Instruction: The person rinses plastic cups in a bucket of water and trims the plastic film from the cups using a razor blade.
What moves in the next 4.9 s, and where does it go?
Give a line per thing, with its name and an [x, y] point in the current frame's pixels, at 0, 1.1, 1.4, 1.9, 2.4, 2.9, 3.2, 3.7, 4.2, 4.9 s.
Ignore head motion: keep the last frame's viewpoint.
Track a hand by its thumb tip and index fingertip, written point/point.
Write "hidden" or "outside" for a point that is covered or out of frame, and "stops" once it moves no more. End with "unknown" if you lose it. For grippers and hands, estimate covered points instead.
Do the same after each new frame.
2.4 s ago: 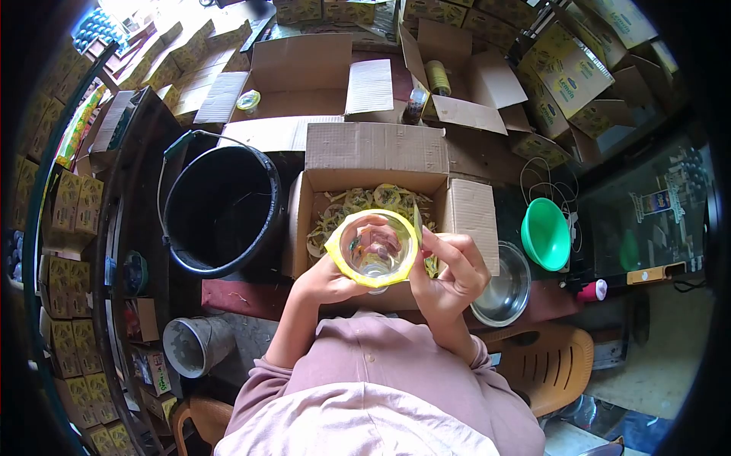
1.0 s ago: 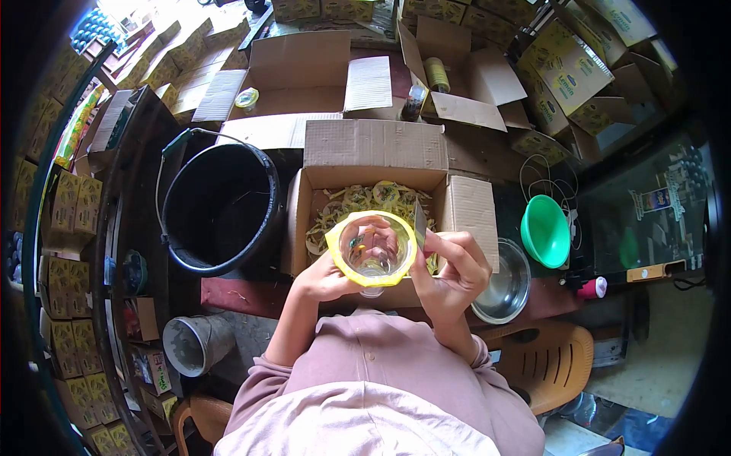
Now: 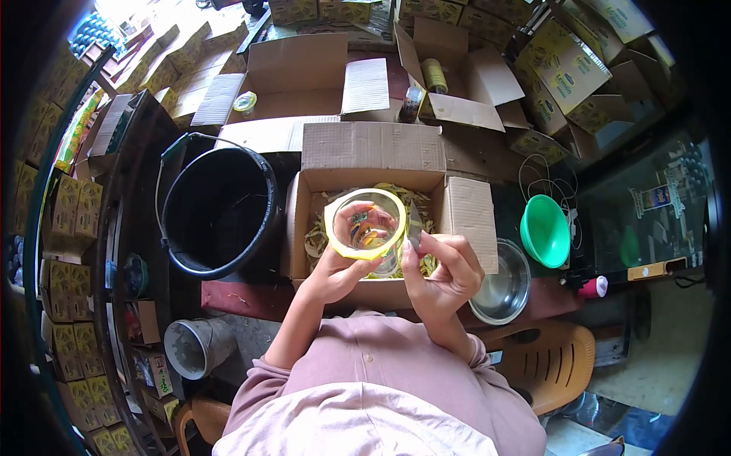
razor blade: [413, 229] [423, 218] [430, 220] [424, 226] [428, 217] [426, 225] [429, 217] [424, 222] [427, 217] [416, 221]
left hand: [382, 259]/[368, 204] [388, 267]/[370, 212] [387, 267]/[372, 213] [388, 266]/[367, 209] [390, 274]/[381, 224] [386, 270]/[372, 215] [391, 278]/[377, 218] [390, 279]/[380, 222] [386, 255]/[371, 197] [391, 263]/[381, 212]

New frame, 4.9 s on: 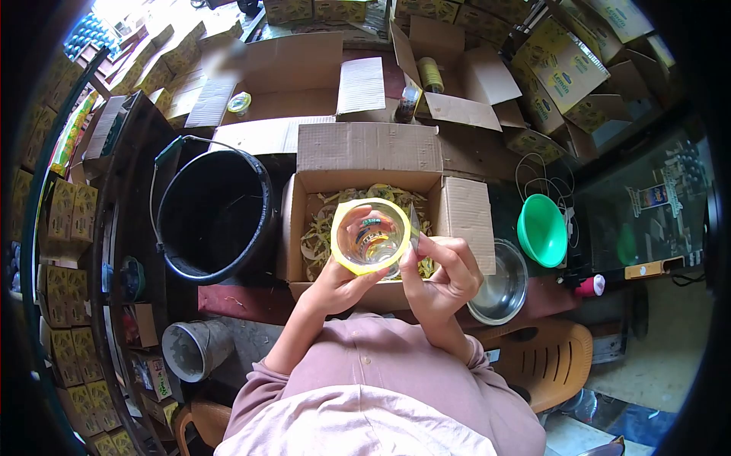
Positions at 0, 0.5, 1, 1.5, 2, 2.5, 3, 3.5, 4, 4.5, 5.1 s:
clear plastic cup with yellow rim: [371, 237] [374, 247] [369, 244] [371, 244] [375, 251] [372, 243] [374, 241] [375, 247] [378, 246] [375, 245] [371, 250]
left hand: [389, 269]/[379, 217] [387, 283]/[378, 225] [384, 276]/[364, 214] [395, 278]/[367, 216] [390, 289]/[378, 228] [365, 257]/[368, 209] [384, 268]/[368, 212] [388, 285]/[376, 223] [381, 274]/[373, 218] [388, 283]/[374, 220] [374, 283]/[371, 223]
right hand: [410, 250]/[417, 235] [411, 248]/[420, 231] [405, 261]/[417, 250] [406, 259]/[419, 247] [411, 252]/[421, 237] [411, 252]/[419, 238] [408, 252]/[416, 237] [414, 249]/[421, 232] [416, 260]/[425, 244] [413, 255]/[422, 239] [414, 254]/[425, 238]

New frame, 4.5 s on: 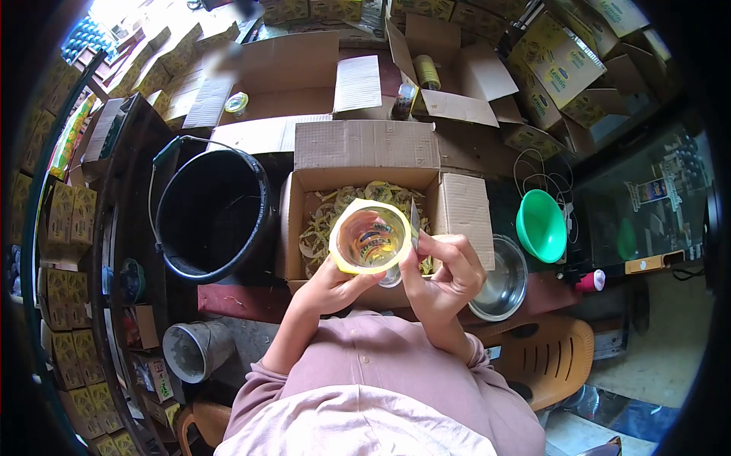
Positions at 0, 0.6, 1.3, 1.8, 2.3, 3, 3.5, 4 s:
clear plastic cup with yellow rim: [371, 239] [367, 245] [369, 251] [365, 248] [364, 251] [363, 258] [358, 250] [360, 239]
razor blade: [415, 223] [419, 222] [408, 223] [409, 227] [405, 228] stops
left hand: [384, 277]/[370, 215] [371, 278]/[367, 218] [379, 296]/[373, 221] [383, 286]/[374, 219] [383, 291]/[375, 223] [369, 298]/[378, 235] [376, 292]/[365, 217] [375, 264]/[362, 208]
right hand: [409, 249]/[418, 232] [410, 248]/[420, 231] [406, 250]/[411, 231] [406, 253]/[413, 237] [404, 252]/[408, 237] [399, 253]/[399, 236] [400, 252]/[401, 237] [403, 247]/[407, 234]

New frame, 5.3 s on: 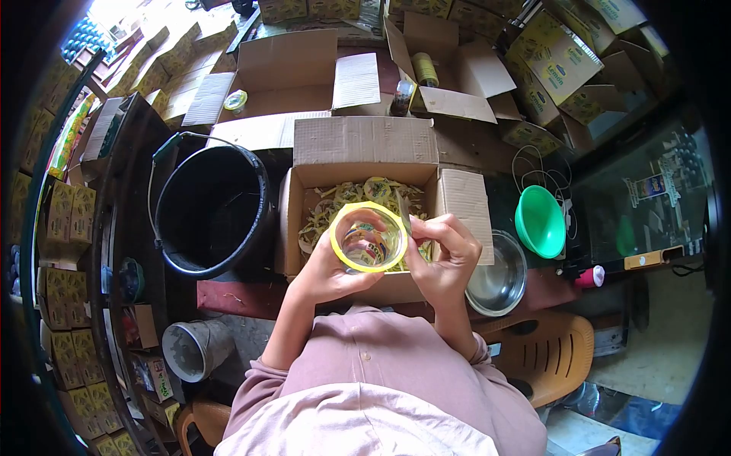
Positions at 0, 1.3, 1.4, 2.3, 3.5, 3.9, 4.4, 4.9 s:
razor blade: [403, 213] [413, 221] [411, 223] [413, 219] [410, 221] [409, 218] [414, 229] [410, 228]
left hand: [383, 273]/[376, 213] [383, 271]/[367, 205] [381, 268]/[363, 203] [381, 273]/[371, 214] [379, 264]/[355, 205] [380, 274]/[357, 208] stops
right hand: [407, 237]/[408, 222] [411, 243]/[417, 230] [410, 244]/[416, 234] [410, 241]/[417, 228] [406, 243]/[414, 236] [407, 240]/[412, 223] [407, 249]/[417, 245] [409, 248]/[413, 239]

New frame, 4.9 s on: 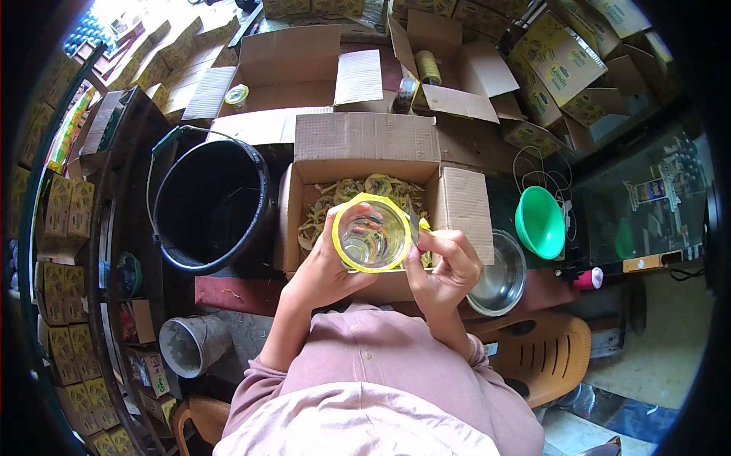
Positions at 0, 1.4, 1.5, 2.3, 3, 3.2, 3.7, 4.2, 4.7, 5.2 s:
clear plastic cup with yellow rim: [371, 234] [375, 255] [375, 256] [371, 230] [373, 236] [374, 244] [372, 242] [371, 239] [372, 247] [367, 239]
left hand: [379, 268]/[362, 206] [381, 292]/[386, 228] [381, 295]/[388, 230] [384, 266]/[373, 203] [386, 269]/[376, 212] [383, 278]/[382, 222] [391, 281]/[380, 217] [393, 275]/[380, 210] [387, 283]/[389, 220] [384, 274]/[378, 210]

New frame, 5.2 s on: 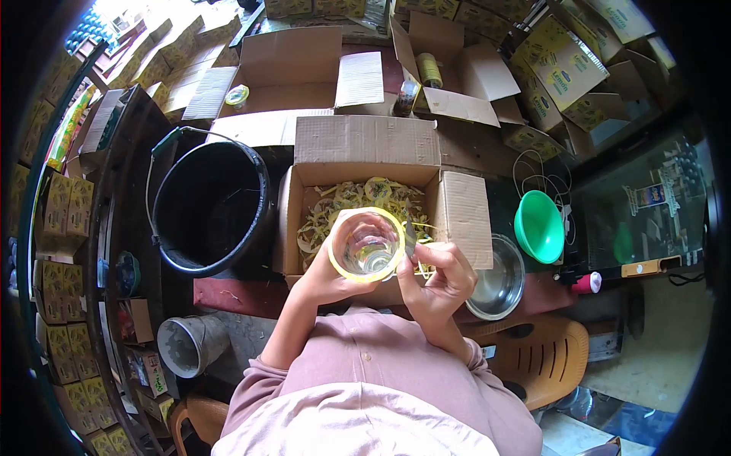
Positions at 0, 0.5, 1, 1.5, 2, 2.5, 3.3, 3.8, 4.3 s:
clear plastic cup with yellow rim: [367, 245] [318, 227] [225, 231] [201, 220] [193, 206] [396, 79] [402, 90] [405, 96] [405, 96]
razor blade: [409, 238] [404, 222] [381, 237] [348, 250] [389, 244] [453, 236] [451, 205] [443, 218] [368, 223]
left hand: [383, 281]/[379, 218] [338, 249]/[321, 199] [198, 226]/[214, 195] [180, 223]/[193, 209] [177, 210]/[185, 196] [403, 87]/[377, 71] [414, 99]/[407, 93] [400, 80]/[389, 64] [230, 98]/[221, 81]
right hand: [405, 258]/[415, 250] [402, 226]/[406, 203] [383, 248]/[384, 238] [347, 259]/[353, 247] [388, 250]/[393, 240] [451, 241]/[455, 231] [450, 210]/[454, 205] [442, 223]/[448, 216] [365, 229]/[372, 220]

